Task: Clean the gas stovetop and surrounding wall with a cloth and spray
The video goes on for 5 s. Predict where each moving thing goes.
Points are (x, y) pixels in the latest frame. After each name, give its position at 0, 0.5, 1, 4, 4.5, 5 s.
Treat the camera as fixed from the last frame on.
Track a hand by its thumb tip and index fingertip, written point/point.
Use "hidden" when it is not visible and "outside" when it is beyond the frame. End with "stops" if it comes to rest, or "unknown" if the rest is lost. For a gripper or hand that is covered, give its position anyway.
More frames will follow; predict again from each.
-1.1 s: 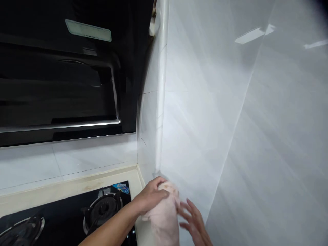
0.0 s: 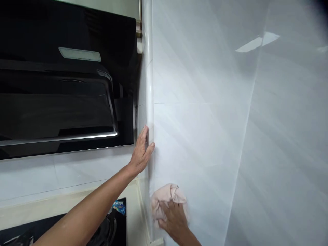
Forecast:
pink cloth: (169, 202) (180, 114) hidden hidden (194, 225) outside
left hand: (154, 144)/(147, 127) (158, 149)/(145, 133) (158, 150)/(150, 137) (161, 156)/(157, 140) (164, 151)/(155, 137) (155, 176)/(149, 156)
right hand: (161, 214)/(159, 201) (175, 122)/(173, 107) unknown

